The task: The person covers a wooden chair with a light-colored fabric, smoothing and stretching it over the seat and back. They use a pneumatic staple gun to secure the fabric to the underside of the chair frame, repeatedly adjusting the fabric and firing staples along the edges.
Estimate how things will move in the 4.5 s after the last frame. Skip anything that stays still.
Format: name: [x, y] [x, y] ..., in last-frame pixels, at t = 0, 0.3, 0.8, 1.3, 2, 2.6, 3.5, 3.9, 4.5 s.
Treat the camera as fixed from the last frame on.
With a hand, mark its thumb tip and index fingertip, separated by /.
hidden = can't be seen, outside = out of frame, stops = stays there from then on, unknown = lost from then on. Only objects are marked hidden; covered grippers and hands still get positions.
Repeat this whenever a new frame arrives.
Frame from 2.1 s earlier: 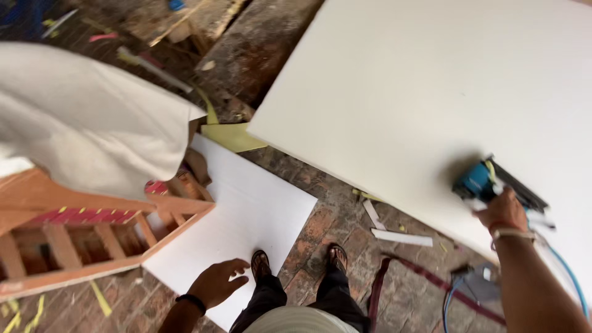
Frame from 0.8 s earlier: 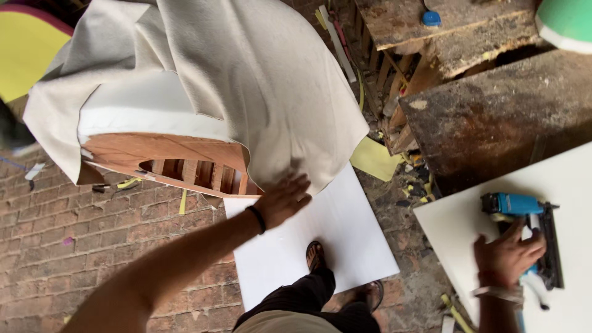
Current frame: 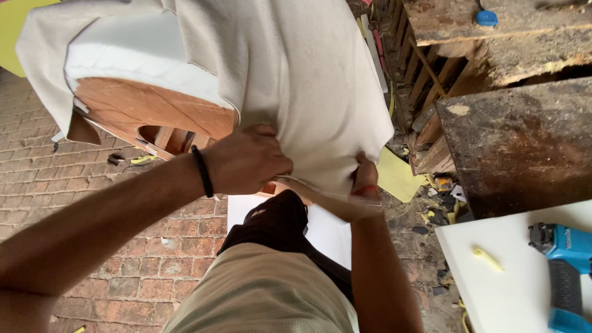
light beige upholstery fabric: [268, 83] [275, 80] [271, 73] [275, 97] [270, 93] [256, 77] [275, 75] [270, 74] [265, 85]
foam-padded wooden chair frame: [166, 106] [166, 106] [166, 106] [166, 106] [153, 91] [148, 63] [169, 88] [164, 97] [158, 107]
left hand: [277, 177]/[273, 176] [331, 222]/[356, 174] [366, 215]/[363, 211] [331, 249]/[322, 245] [284, 187]/[279, 185] [278, 210]/[279, 206] [297, 235]/[303, 247] [261, 231]/[257, 229] [305, 198]/[300, 175]
right hand: [366, 142]/[350, 148] [368, 151]/[359, 163] [371, 121]/[353, 122] [367, 168]/[363, 180] [345, 162]/[334, 161] [364, 140]/[351, 145] [366, 204]/[345, 208] [328, 197]/[318, 196] [330, 192]/[323, 182]

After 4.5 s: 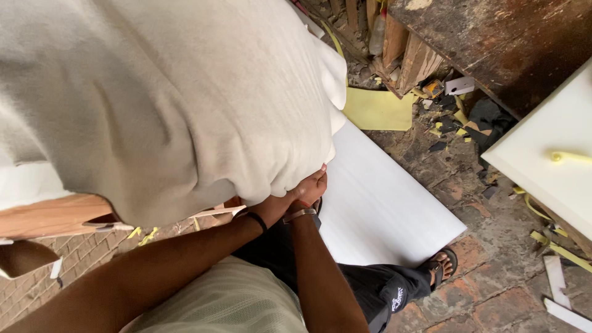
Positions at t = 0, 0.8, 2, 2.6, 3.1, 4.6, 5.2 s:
blue pneumatic staple gun: outside outside [326, 215] outside [574, 160] stops
light beige upholstery fabric: [185, 97] [220, 94] [229, 86] [118, 48] [25, 2] [30, 55] [58, 48]
foam-padded wooden chair frame: [60, 203] [116, 178] [130, 172] [92, 173] [53, 184] stops
left hand: [304, 192]/[285, 169] [293, 174]/[275, 159] [285, 174]/[275, 166] [239, 220]/[238, 208] outside outside outside
right hand: [327, 167]/[313, 161] outside [336, 225]/[329, 186] outside [44, 214]/[23, 192] outside outside

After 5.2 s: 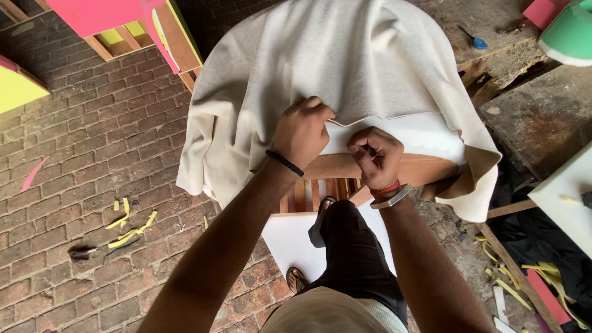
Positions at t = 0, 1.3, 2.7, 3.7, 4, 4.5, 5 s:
light beige upholstery fabric: [333, 74] [339, 95] [341, 90] [338, 185] [353, 251] [362, 305] [356, 323]
foam-padded wooden chair frame: [342, 162] [352, 166] [359, 187] [397, 270] [389, 312] outside outside
left hand: [319, 121]/[332, 116] [313, 144]/[318, 148] [382, 167]/[387, 106] [407, 311]/[409, 255] outside outside outside
right hand: [356, 147]/[355, 148] [388, 132]/[381, 166] [406, 153]/[424, 132] [435, 277]/[427, 240] [410, 277]/[441, 229] outside outside

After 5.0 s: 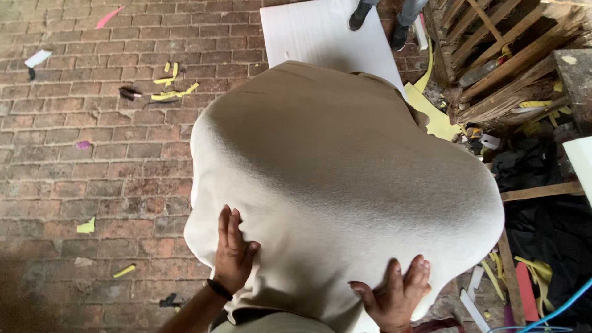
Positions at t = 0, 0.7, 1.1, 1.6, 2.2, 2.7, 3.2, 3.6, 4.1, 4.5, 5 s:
light beige upholstery fabric: [338, 180] [335, 210] [332, 214] [307, 223] [326, 202] [327, 193] [321, 195] [323, 184] [321, 170] [322, 177] [325, 183]
foam-padded wooden chair frame: [338, 213] [317, 239] stops
left hand: [255, 242]/[234, 213] [207, 218]/[208, 219] [229, 250]/[213, 231] [103, 267]/[91, 266] [213, 179]/[238, 164] [193, 149]/[196, 150] [196, 157]/[209, 163] [194, 131]/[191, 136] [172, 102]/[171, 103] [284, 181]/[288, 163] [274, 165]/[273, 164]
right hand: [351, 286]/[398, 261] [308, 324]/[324, 289] [286, 281]/[284, 275] [271, 303]/[275, 296] [303, 188]/[308, 182] [269, 202]/[289, 171] [283, 176]/[287, 179] [268, 175]/[286, 152] [273, 175]/[285, 165] [283, 130]/[287, 137] [304, 177]/[317, 156]

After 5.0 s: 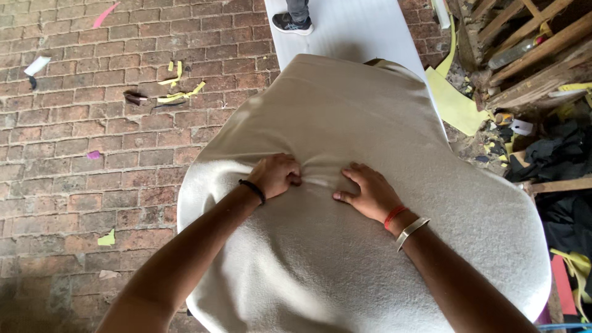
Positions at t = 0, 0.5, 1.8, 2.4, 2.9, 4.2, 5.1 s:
light beige upholstery fabric: [356, 199] [355, 194] [364, 196] [363, 217] [365, 240] [369, 244] [400, 162]
foam-padded wooden chair frame: [347, 245] [347, 245] [347, 245] [347, 245] [347, 245] [347, 277] [354, 241]
left hand: [297, 179]/[295, 178] [303, 162]/[300, 161] [333, 154]/[332, 158] [353, 233]/[361, 190] [364, 223]/[353, 224] [331, 309]/[332, 306] [389, 201]/[379, 129]
right hand: [334, 195]/[345, 169] [329, 176]/[337, 177] [338, 190]/[340, 190] [373, 265]/[380, 238] [385, 237]/[385, 240] [375, 311]/[374, 305] [432, 170]/[450, 117]

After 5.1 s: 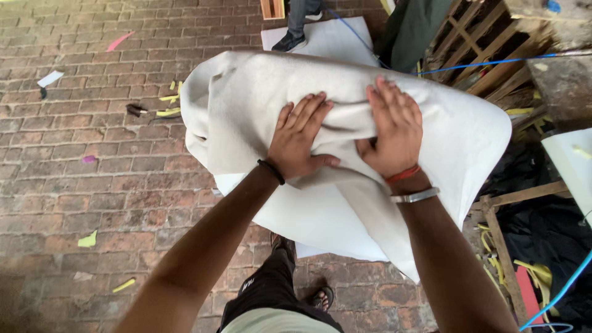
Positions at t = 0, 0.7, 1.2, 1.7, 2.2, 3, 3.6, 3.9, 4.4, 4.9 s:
light beige upholstery fabric: [342, 130] outside outside outside outside outside outside outside outside outside
foam-padded wooden chair frame: [314, 208] [349, 72] outside stops
left hand: [338, 165]/[327, 105] [387, 8]/outside outside outside [353, 13]/[357, 15] outside outside outside outside [408, 39]/[453, 24]
right hand: [365, 135]/[370, 90] [383, 37]/outside outside outside outside [438, 23]/[433, 17] outside/[430, 6] [444, 11]/[423, 23] [427, 42]/[403, 53] [394, 68]/[376, 73]

